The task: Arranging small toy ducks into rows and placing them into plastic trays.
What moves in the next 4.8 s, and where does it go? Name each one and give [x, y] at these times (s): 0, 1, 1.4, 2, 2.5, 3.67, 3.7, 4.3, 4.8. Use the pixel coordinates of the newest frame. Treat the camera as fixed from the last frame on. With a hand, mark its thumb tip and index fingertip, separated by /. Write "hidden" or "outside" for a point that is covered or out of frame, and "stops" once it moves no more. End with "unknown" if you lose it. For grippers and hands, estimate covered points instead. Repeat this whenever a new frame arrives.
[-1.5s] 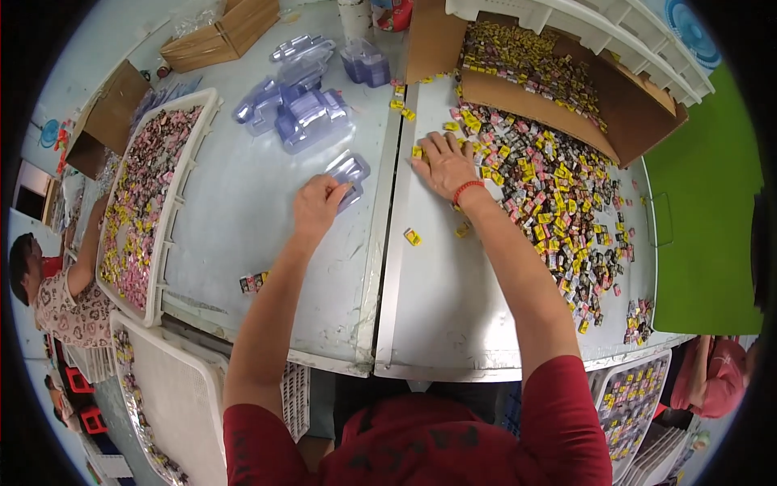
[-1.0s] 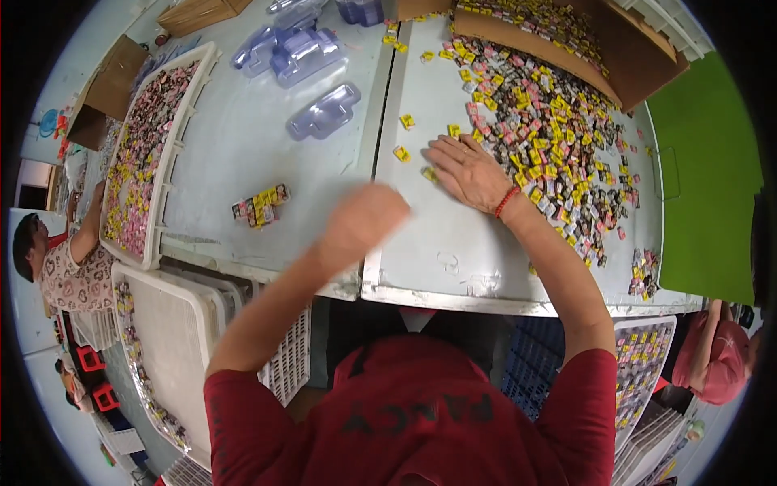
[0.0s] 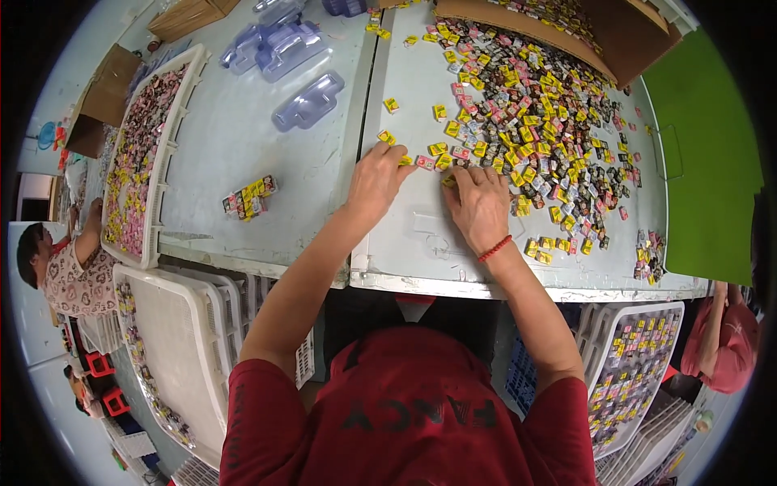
yellow toy duck packet: [404, 160] [410, 168] [412, 171] [417, 172] [421, 173] hidden hidden hidden hidden
pink toy duck packet: [424, 162] [434, 182] [423, 172] [432, 169] [430, 173] [425, 169] [426, 168] [427, 184] [428, 199]
dark brown toy duck packet: hidden [458, 154] [458, 154] [455, 150] [452, 166] [452, 166] [452, 166] [451, 169] [453, 205]
yellow toy duck packet: [449, 181] [462, 180] [464, 177] [467, 157] hidden [465, 176] [465, 174] [459, 174] [457, 201]
left hand: [411, 168]/[404, 154] [434, 186]/[428, 157] [418, 185]/[415, 158] [436, 184]/[432, 155] [436, 186]/[437, 161] [430, 181]/[432, 159] [431, 182]/[432, 159] [435, 180]/[439, 157] [430, 208]/[433, 189]
right hand: [448, 188]/[456, 172] [463, 186]/[464, 165] [463, 185]/[462, 162] [468, 163]/[466, 145] [479, 175]/[473, 149] [469, 181]/[470, 171] [469, 179]/[470, 166] [459, 179]/[459, 158] [456, 214]/[459, 195]

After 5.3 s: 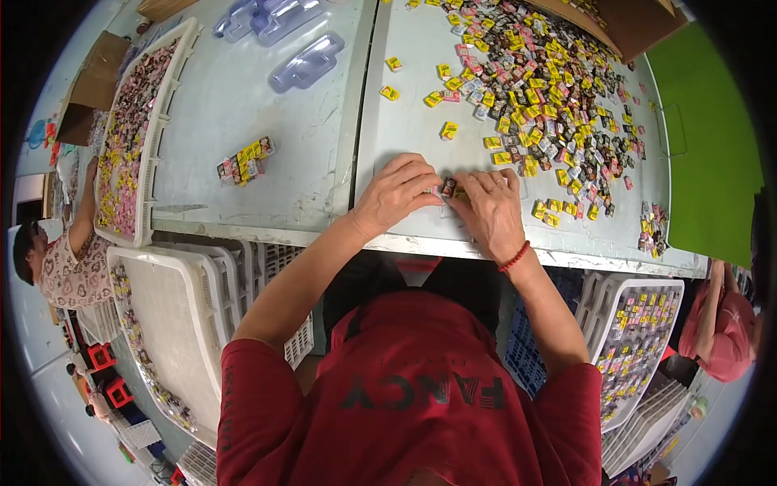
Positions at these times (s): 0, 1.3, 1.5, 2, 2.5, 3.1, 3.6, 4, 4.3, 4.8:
left hand: [434, 198]/[436, 179] [416, 203]/[415, 177] [418, 202]/[411, 189] [418, 196]/[417, 185] [421, 191]/[426, 173] [425, 201]/[430, 186] [432, 205]/[440, 193] [428, 208]/[440, 194] [429, 225]/[445, 195] [435, 239]/[444, 190]

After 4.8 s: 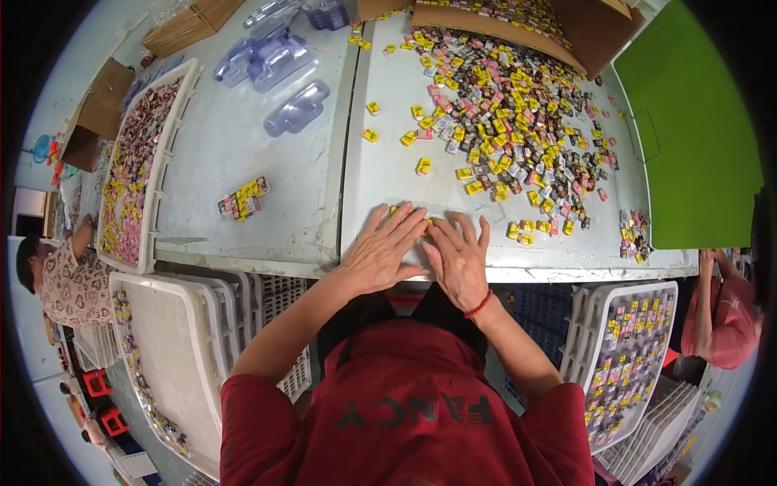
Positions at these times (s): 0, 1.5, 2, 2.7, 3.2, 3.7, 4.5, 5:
pink toy duck packet: [425, 135] hidden [450, 221] [442, 220] [441, 220] [440, 216] hidden hidden
grey toy duck packet: [453, 147] [450, 150] [443, 153] [453, 223] [449, 224] [448, 212] [448, 212] hidden
dark brown toy duck packet: hidden hidden hidden hidden hidden [485, 184] [473, 218] [448, 209]
left hand: [418, 267]/[422, 221] [420, 175]/[428, 162] [446, 227]/[448, 215] [438, 233]/[440, 221] [433, 231]/[439, 221] [437, 242]/[438, 212] [443, 252]/[448, 218] [432, 251]/[438, 218]
right hand: [431, 243]/[434, 221] [460, 155]/[454, 143] [443, 159]/[449, 155] [461, 230]/[459, 215] [456, 236]/[454, 226] [485, 194]/[487, 184] [472, 224]/[476, 218] [450, 217]/[453, 209]

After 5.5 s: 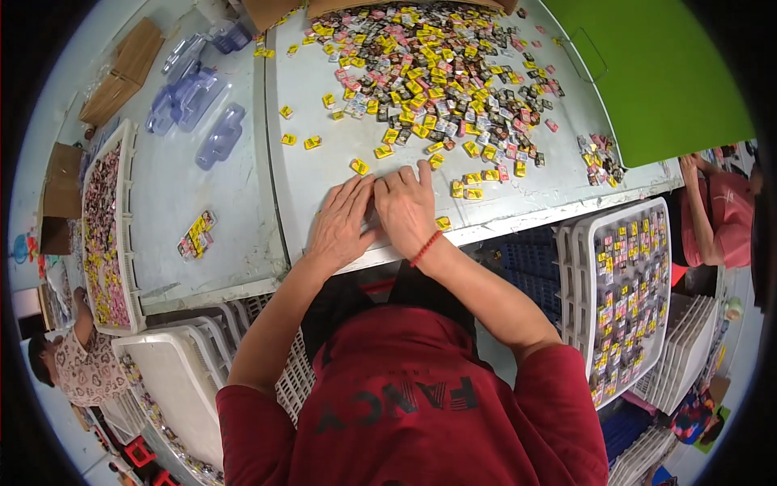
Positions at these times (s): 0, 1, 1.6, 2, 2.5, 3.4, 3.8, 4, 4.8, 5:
left hand: [374, 228]/[371, 183] [379, 229]/[375, 181] [380, 219]/[377, 182] [387, 228]/[377, 178] [392, 228]/[378, 179] [392, 236]/[382, 188] [389, 183]/[388, 155] [385, 129]/[389, 109] [375, 156]/[377, 140] [381, 160]/[383, 146]
right hand: [383, 199]/[382, 189] [388, 204]/[384, 184] [388, 217]/[386, 185] [397, 198]/[390, 180] [398, 191]/[395, 177] [400, 207]/[400, 177] [441, 121]/[444, 100] [401, 120]/[399, 98] [419, 138]/[414, 123] [417, 138]/[412, 126]

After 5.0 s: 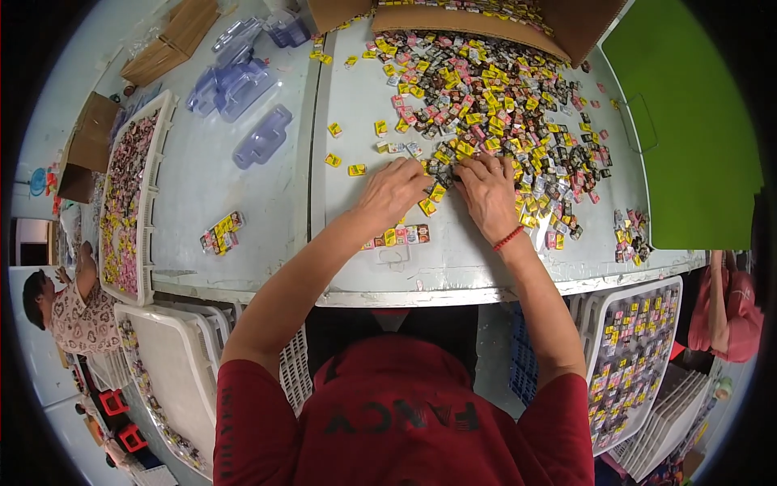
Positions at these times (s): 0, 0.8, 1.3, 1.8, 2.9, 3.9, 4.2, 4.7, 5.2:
black toy duck packet: [423, 186] [423, 192] [430, 205] hidden hidden [378, 253] stops
yellow toy duck packet: [437, 193] [437, 193] [436, 205] [437, 200] [390, 252] stops
black toy duck packet: [455, 176] [453, 184] [463, 193] [459, 187] [404, 249] stops
left hand: [420, 197]/[425, 184] [417, 202]/[421, 188] [437, 216]/[437, 197] [440, 204]/[437, 191] [391, 258]/[391, 248] [378, 273]/[372, 232] [387, 275]/[389, 236] [387, 273]/[389, 239] [379, 258]/[373, 224]
right hand: [461, 182]/[458, 169] [462, 190]/[461, 175] [465, 200]/[466, 184] [464, 192]/[466, 178] [408, 262]/[410, 251] [399, 283]/[416, 238] [393, 281]/[401, 242] [384, 275]/[397, 227] [385, 274]/[395, 227]

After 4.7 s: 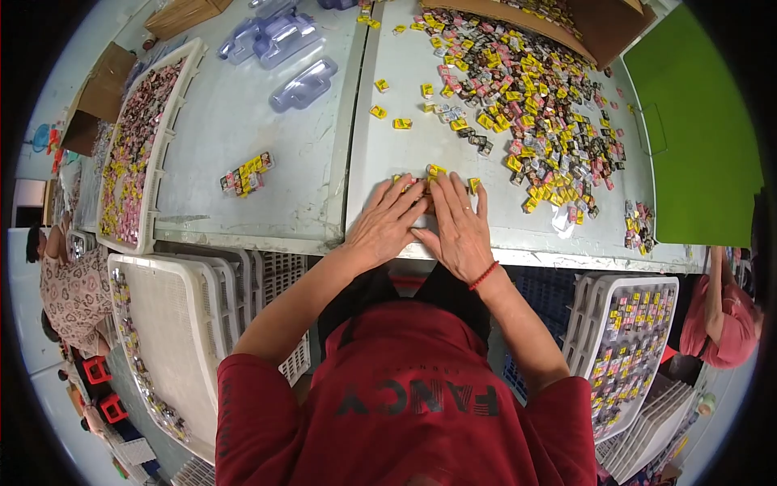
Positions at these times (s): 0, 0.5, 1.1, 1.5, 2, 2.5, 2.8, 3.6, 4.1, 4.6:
left hand: [417, 231]/[426, 196] [412, 214]/[412, 179] [414, 214]/[419, 191] [420, 214]/[421, 195] [419, 205]/[418, 198] [434, 224]/[431, 183] stops
right hand: [418, 230]/[437, 183] [418, 231]/[434, 184] [430, 221]/[441, 187] [429, 221]/[438, 186] [427, 220]/[437, 184] [480, 205]/[483, 184] [448, 199]/[450, 183] [446, 194]/[450, 185] [446, 192]/[450, 183] [452, 182]/[462, 167]

